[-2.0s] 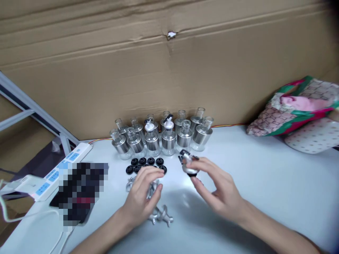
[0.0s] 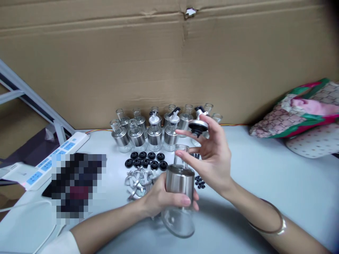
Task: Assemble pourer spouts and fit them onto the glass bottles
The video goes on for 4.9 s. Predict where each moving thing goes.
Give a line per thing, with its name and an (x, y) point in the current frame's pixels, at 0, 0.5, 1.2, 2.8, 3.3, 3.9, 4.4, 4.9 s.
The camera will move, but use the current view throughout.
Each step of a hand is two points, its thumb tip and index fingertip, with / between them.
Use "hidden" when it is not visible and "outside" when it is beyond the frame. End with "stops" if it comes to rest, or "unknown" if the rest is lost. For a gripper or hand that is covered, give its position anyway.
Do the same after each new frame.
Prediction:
assembled silver and black pourer spout: (199, 123) (180, 135) (179, 141) (235, 100) (197, 117) stops
glass bottle with steel sleeve: (180, 190) (176, 190) (177, 189) (213, 145) (188, 135) stops
silver spout body: (165, 213) (165, 213) (165, 213) (165, 213) (165, 213) (165, 213) (162, 204) (159, 194)
left hand: (191, 203)/(192, 185) (187, 198)/(190, 192) (189, 189)/(191, 183) outside/(220, 234) unknown
right hand: (176, 150)/(198, 118) (177, 158)/(180, 135) (168, 165)/(179, 143) (221, 109)/(218, 109) (188, 125)/(192, 116) (199, 130)/(207, 117) (171, 201)/(169, 204) (165, 191)/(168, 199)

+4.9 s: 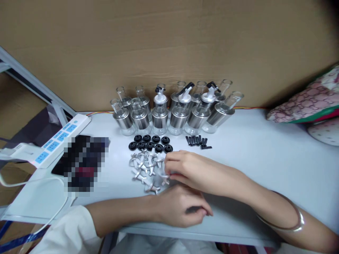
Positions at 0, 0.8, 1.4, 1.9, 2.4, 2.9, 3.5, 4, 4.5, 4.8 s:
silver spout body: (165, 176) (190, 165) (189, 168) (185, 163) (185, 164) (185, 164) (189, 167) (192, 170) stops
small black spout cap: hidden hidden hidden hidden (203, 158) (204, 149) (198, 153) (197, 156) (199, 158) (199, 159)
left hand: (205, 210)/(214, 219) (195, 172)/(193, 175) (197, 177)/(195, 192) (190, 170)/(193, 187) (190, 171)/(193, 187) (190, 171)/(193, 189) (192, 175)/(194, 195) (194, 179)/(197, 201) stops
right hand: (170, 174)/(174, 181) (197, 173)/(190, 160) (193, 173)/(190, 170) (208, 153)/(204, 156) (204, 156)/(203, 160) (206, 151)/(204, 152) (200, 155)/(196, 155) (199, 157)/(201, 157) (200, 160)/(200, 156) (202, 153)/(194, 154)

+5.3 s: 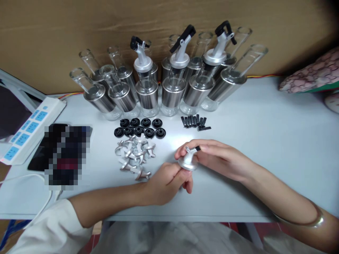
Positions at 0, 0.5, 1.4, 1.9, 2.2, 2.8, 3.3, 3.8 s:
silver spout body: (188, 160) (192, 163) (214, 134) (202, 139) (200, 137) (201, 142) (201, 144) (202, 149)
small black spout cap: (198, 148) (202, 153) (230, 128) hidden hidden hidden hidden hidden
black ribbed stopper: (160, 133) (160, 133) (163, 132) (190, 138) (192, 138) (192, 142) (194, 144) (196, 149)
left hand: (188, 169)/(189, 193) (188, 172)/(190, 192) (160, 134)/(160, 131) (176, 141)/(180, 136) (179, 142)/(182, 137) (177, 142)/(184, 139) (179, 146)/(186, 144) (179, 151)/(182, 157)
right hand: (197, 147)/(183, 155) (204, 154)/(190, 158) (211, 129)/(202, 135) (208, 130)/(197, 129) (205, 137)/(201, 134) (200, 144)/(202, 140) (200, 148)/(205, 140) (198, 152)/(199, 146)

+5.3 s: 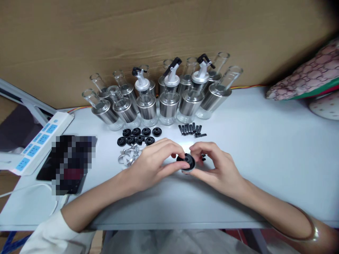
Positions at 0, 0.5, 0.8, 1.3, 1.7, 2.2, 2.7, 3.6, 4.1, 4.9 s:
silver spout body: (189, 167) (193, 170) (190, 173) (192, 175) (191, 177) (188, 175) (189, 172) (186, 159) (190, 160) (180, 154)
small black spout cap: hidden hidden hidden (193, 185) (193, 186) (189, 184) (189, 181) (190, 173) (200, 150) (173, 142)
black ribbed stopper: (187, 162) (193, 164) (190, 168) (192, 169) (191, 171) (189, 168) (190, 165) (188, 149) (185, 155) (180, 163)
left hand: (190, 168)/(186, 162) (190, 175)/(193, 162) (188, 175)/(189, 166) (183, 171)/(190, 167) (191, 177)/(190, 170) (188, 176)/(188, 170) (189, 172)/(190, 168) (183, 157)/(186, 152) (186, 161)/(180, 157) (181, 168)/(177, 154)
right hand: (186, 166)/(187, 157) (192, 168)/(198, 172) (189, 172)/(196, 175) (191, 177)/(194, 174) (192, 178)/(195, 179) (189, 175)/(190, 175) (191, 172)/(194, 171) (194, 162)/(191, 153) (184, 172)/(181, 154) (185, 159)/(177, 156)

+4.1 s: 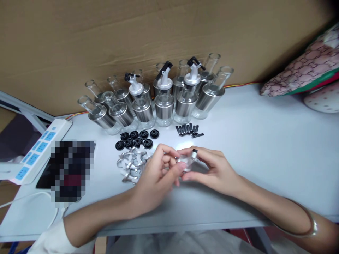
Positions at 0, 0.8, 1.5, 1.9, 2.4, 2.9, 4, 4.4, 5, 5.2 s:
silver spout body: (186, 162) (176, 156) (177, 155) (175, 157) (185, 160) (185, 162) (184, 163) (183, 161) (181, 163) (180, 163)
small black spout cap: (195, 151) (169, 144) (168, 146) (169, 146) (179, 150) (178, 150) (177, 149) (176, 148) (173, 151) (171, 152)
black ribbed stopper: (181, 156) (178, 165) (179, 164) (175, 165) (186, 170) (186, 171) (185, 174) (184, 173) stops
black spout lever: (198, 135) (198, 135) (198, 135) (199, 139) (181, 146) (184, 144) (183, 148) (182, 148) (177, 150) (175, 151)
left hand: (182, 163)/(176, 159) (179, 170)/(174, 155) (179, 169)/(176, 157) (179, 168)/(176, 159) (189, 176)/(189, 160) (189, 177)/(191, 163) (188, 180)/(187, 163) (187, 180)/(187, 164) (186, 181)/(184, 164) (186, 182)/(183, 165)
right hand: (181, 174)/(177, 156) (182, 161)/(174, 158) (205, 133)/(202, 133) (208, 138)/(206, 141) (193, 148)/(186, 148) (196, 148)/(190, 148) (192, 154)/(191, 156) (193, 156)/(192, 159) (183, 173)/(181, 155) (184, 171)/(180, 157)

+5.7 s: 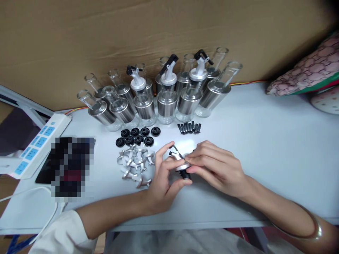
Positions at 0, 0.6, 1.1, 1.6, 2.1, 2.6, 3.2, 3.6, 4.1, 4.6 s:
silver spout body: (181, 162) (181, 161) (181, 163) (179, 174) (181, 175) (183, 162) (180, 166) (188, 162) (185, 157) (179, 155)
small black spout cap: (171, 153) (173, 151) hidden hidden hidden (172, 170) (179, 159) (183, 153) (176, 147) (170, 147)
black ribbed stopper: (184, 174) (184, 172) (183, 168) (179, 172) (181, 170) (188, 154) (188, 159) (188, 163) (188, 167) (181, 159)
black spout lever: (177, 151) (178, 151) (185, 157) (184, 162) (182, 168) (180, 174) (180, 166) (189, 152) (183, 146) (173, 146)
left hand: (188, 181)/(184, 162) (186, 179)/(185, 161) (186, 178)/(183, 158) (175, 171)/(185, 176) (175, 163)/(183, 170) (190, 179)/(179, 155) (184, 169)/(177, 170) (179, 164)/(179, 175) (180, 165)/(181, 160) (173, 160)/(173, 161)
right hand: (187, 167)/(188, 168) (185, 169)/(188, 160) (188, 162)/(197, 174) (189, 180)/(183, 170) (186, 173)/(187, 174) (194, 150)/(195, 154) (189, 171)/(177, 159) (183, 175)/(187, 166) (189, 160)/(191, 163) (184, 164)/(176, 152)

